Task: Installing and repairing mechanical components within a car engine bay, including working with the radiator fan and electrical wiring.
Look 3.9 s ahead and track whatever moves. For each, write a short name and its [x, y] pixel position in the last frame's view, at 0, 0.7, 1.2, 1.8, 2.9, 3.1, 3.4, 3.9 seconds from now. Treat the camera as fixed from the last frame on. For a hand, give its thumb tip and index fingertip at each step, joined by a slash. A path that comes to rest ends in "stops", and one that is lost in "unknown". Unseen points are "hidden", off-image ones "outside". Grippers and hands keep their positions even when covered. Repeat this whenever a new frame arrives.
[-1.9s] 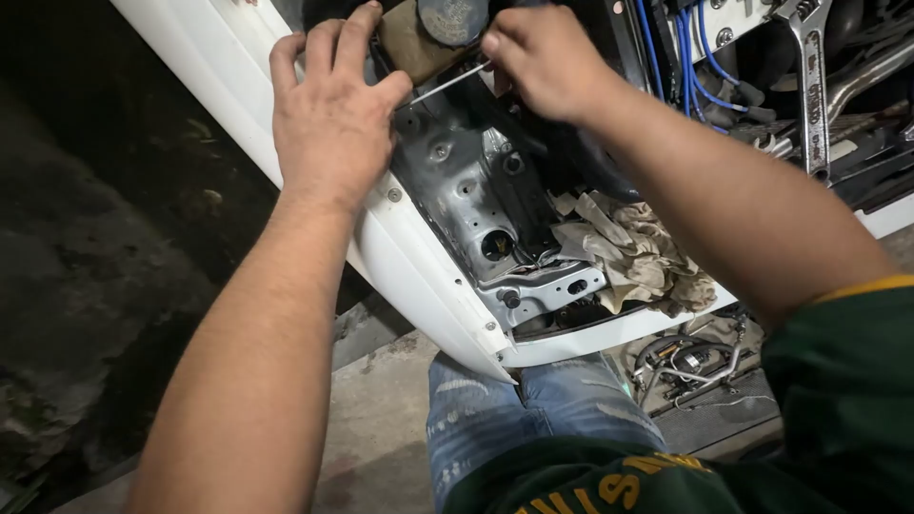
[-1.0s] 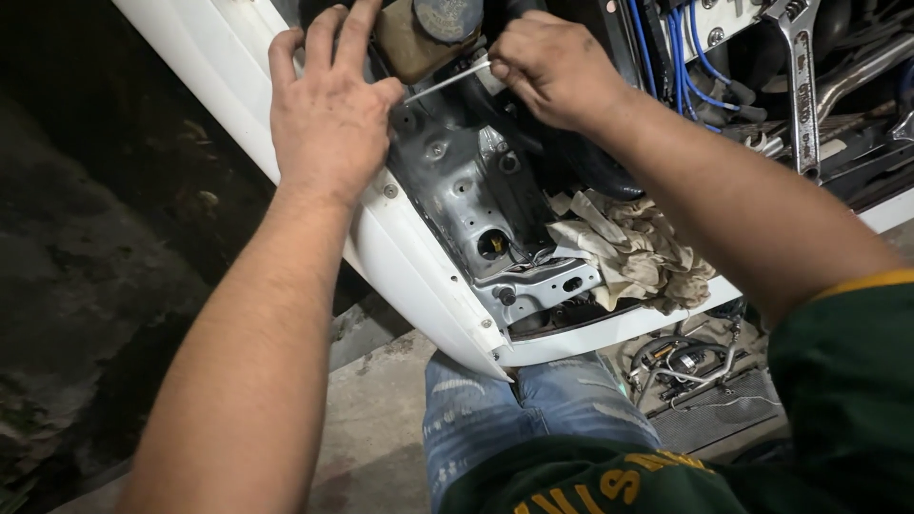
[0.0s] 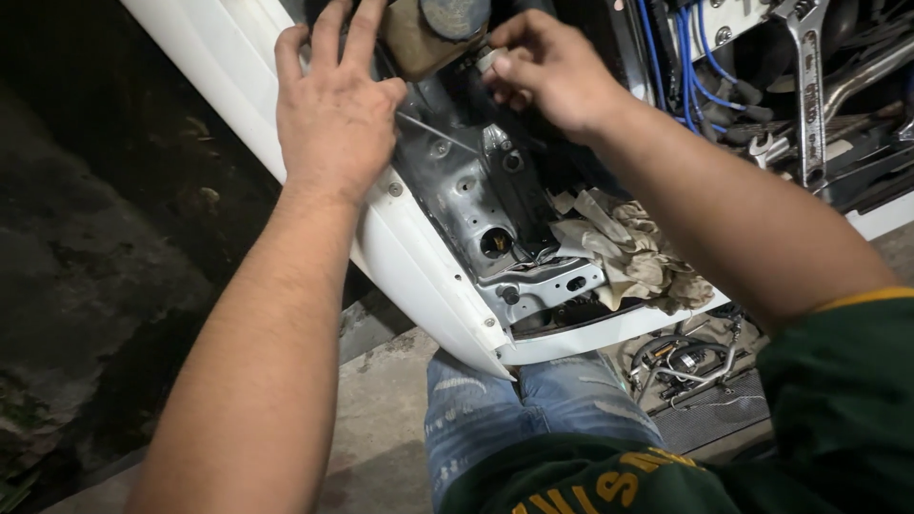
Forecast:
silver L-shaped hex key: [436, 133] [444, 89] [445, 90] [444, 90] [443, 85] [447, 84] [446, 94] [446, 81]
left hand: [380, 112]/[395, 112] [397, 135]/[394, 112] [386, 128]/[394, 113] [388, 109]/[391, 115] [399, 118]/[385, 119] [382, 113]/[388, 119] [383, 114]/[388, 119] [382, 116]/[380, 121]
right hand: [498, 58]/[494, 43] [501, 80]/[502, 67] [495, 83]/[497, 73] [486, 67]/[499, 64] [498, 59]/[499, 80] [494, 70]/[501, 65] [490, 55]/[493, 80] [498, 61]/[507, 62]

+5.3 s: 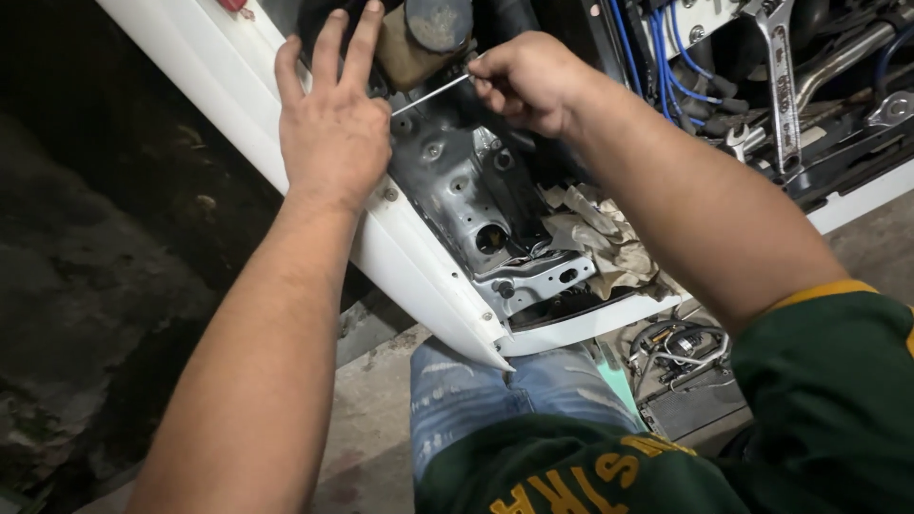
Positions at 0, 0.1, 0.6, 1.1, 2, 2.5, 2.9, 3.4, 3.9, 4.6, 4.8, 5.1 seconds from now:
left hand: [381, 121]/[372, 135] [382, 115]/[374, 127] [376, 118]/[370, 136] [372, 126]/[371, 141] [365, 123]/[367, 135] [368, 122]/[370, 137] [374, 111]/[372, 128] [374, 118]/[377, 129] [376, 119]/[382, 122] [377, 113]/[386, 117] [379, 112]/[389, 111] [378, 117]/[389, 119]
right hand: [476, 64]/[484, 84] [470, 64]/[477, 84] [467, 51]/[469, 68] [473, 78]/[495, 69] [480, 54]/[473, 67] [478, 77]/[501, 67] [477, 80]/[483, 85] [474, 50]/[470, 69] [488, 76]/[492, 62] [484, 72]/[486, 56] [466, 51]/[466, 66] [475, 53]/[473, 70]

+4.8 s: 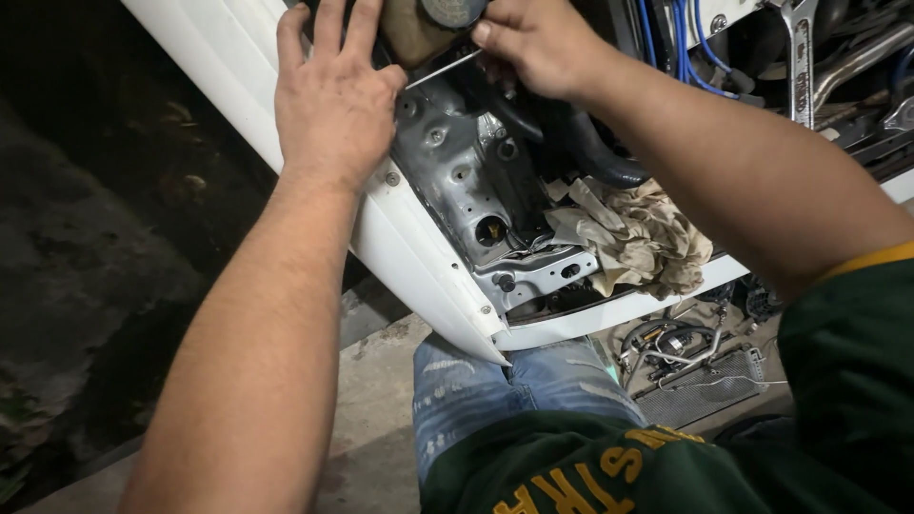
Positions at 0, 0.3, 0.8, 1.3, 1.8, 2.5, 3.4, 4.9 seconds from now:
silver L-shaped hex key: [443, 70] [444, 73] [441, 69] [445, 67] [443, 69] [447, 70] [429, 74] [391, 94]
left hand: [384, 95]/[394, 94] [382, 99]/[393, 103] [383, 94]/[391, 100] [388, 90]/[394, 98] [394, 86]/[398, 93] [390, 90]/[392, 99] [346, 71]/outside [339, 64]/[364, 13]
right hand: [477, 34]/[476, 50] [485, 38]/[482, 55] [483, 50]/[496, 76] [486, 69]/[499, 44] [484, 43]/[504, 40] [488, 53]/[503, 49] [483, 36]/[485, 61] [411, 104]/[403, 87]

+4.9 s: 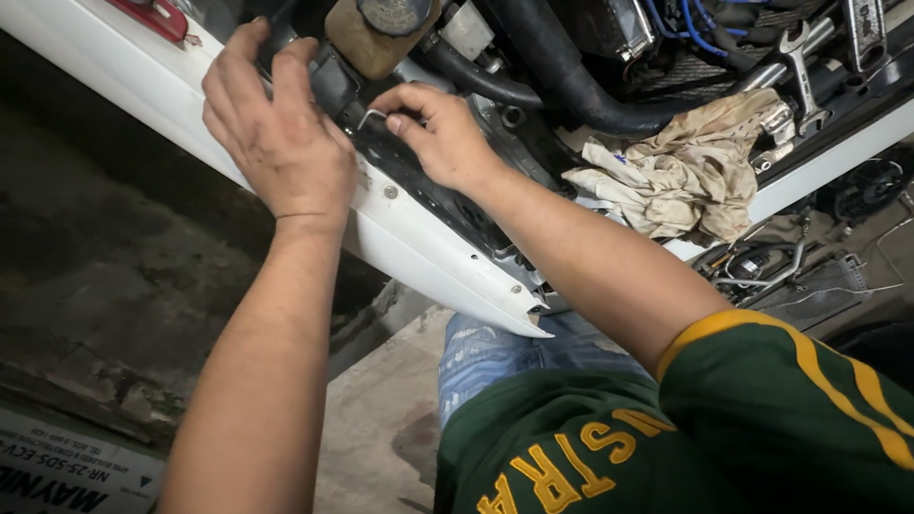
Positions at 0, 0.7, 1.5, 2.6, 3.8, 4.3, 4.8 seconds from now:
silver L-shaped hex key: [367, 117] [361, 122] [405, 173] [763, 95] hidden hidden hidden
stained cream cloth rag: [678, 171] [678, 171] [678, 171] [673, 176] [536, 176] [538, 171] [551, 172]
left hand: [305, 114]/[312, 60] [309, 117]/[311, 63] [316, 109]/[314, 61] [336, 101]/[307, 54] [328, 100]/[297, 47] stops
right hand: [389, 122]/[378, 106] [380, 124]/[369, 110] [361, 109]/[367, 134] [708, 88]/[720, 78] [435, 32]/[395, 9] outside outside

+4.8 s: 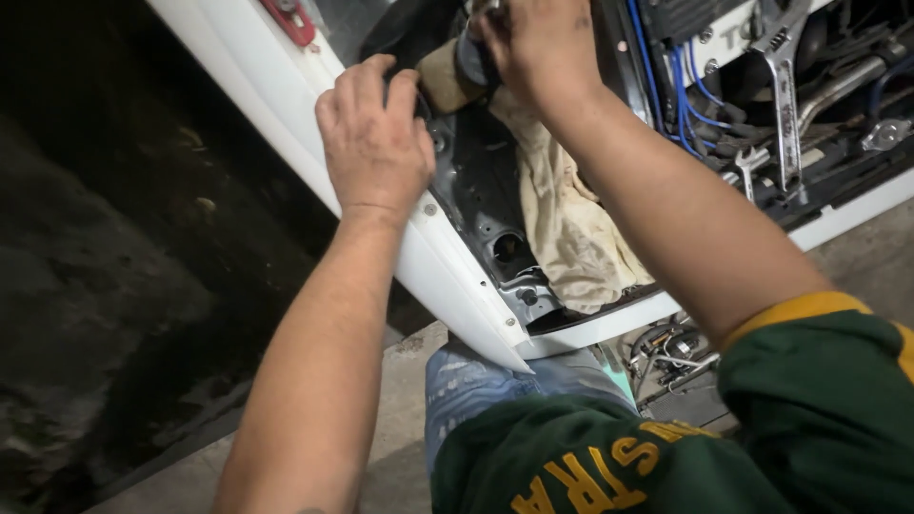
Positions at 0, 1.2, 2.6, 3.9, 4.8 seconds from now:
stained cream cloth rag: [568, 221] [490, 227] [792, 369] outside outside
left hand: [417, 121]/[410, 77] [421, 144]/[414, 97] [437, 127]/[417, 85] outside/[891, 502] outside
right hand: [486, 21]/[493, 1] [498, 240]/[471, 215] [794, 411]/[826, 383] outside outside

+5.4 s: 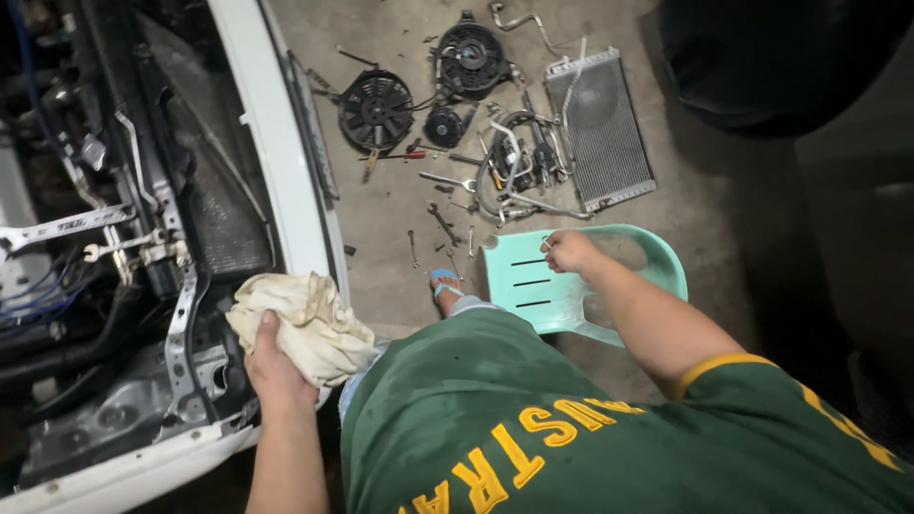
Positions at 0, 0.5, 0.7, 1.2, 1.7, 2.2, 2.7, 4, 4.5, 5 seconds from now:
silver L-shaped hex key: [548, 247] [575, 297] [589, 329] [581, 356] [524, 238] [525, 242] [549, 264] [545, 293] [555, 296] [541, 278]
stained cream cloth rag: [304, 328] [351, 282] [370, 262] [394, 244] [226, 301] [152, 373] [180, 357] [174, 366] stops
left hand: [272, 313]/[281, 298] [348, 264]/[341, 247] [375, 243]/[366, 233] [379, 231]/[370, 222] [202, 299]/[162, 308] [184, 374]/[120, 363] [169, 373]/[135, 364] [285, 330]/[277, 313] [304, 354]/[303, 344] [310, 361]/[310, 351]
right hand: [547, 252]/[541, 252] [572, 306]/[569, 301] [581, 331]/[585, 326] [570, 359]/[573, 359] [516, 251]/[522, 242] [520, 256]/[526, 243] [542, 278]/[552, 262] [535, 303]/[546, 289] [549, 309]/[553, 293] [534, 288]/[541, 275]

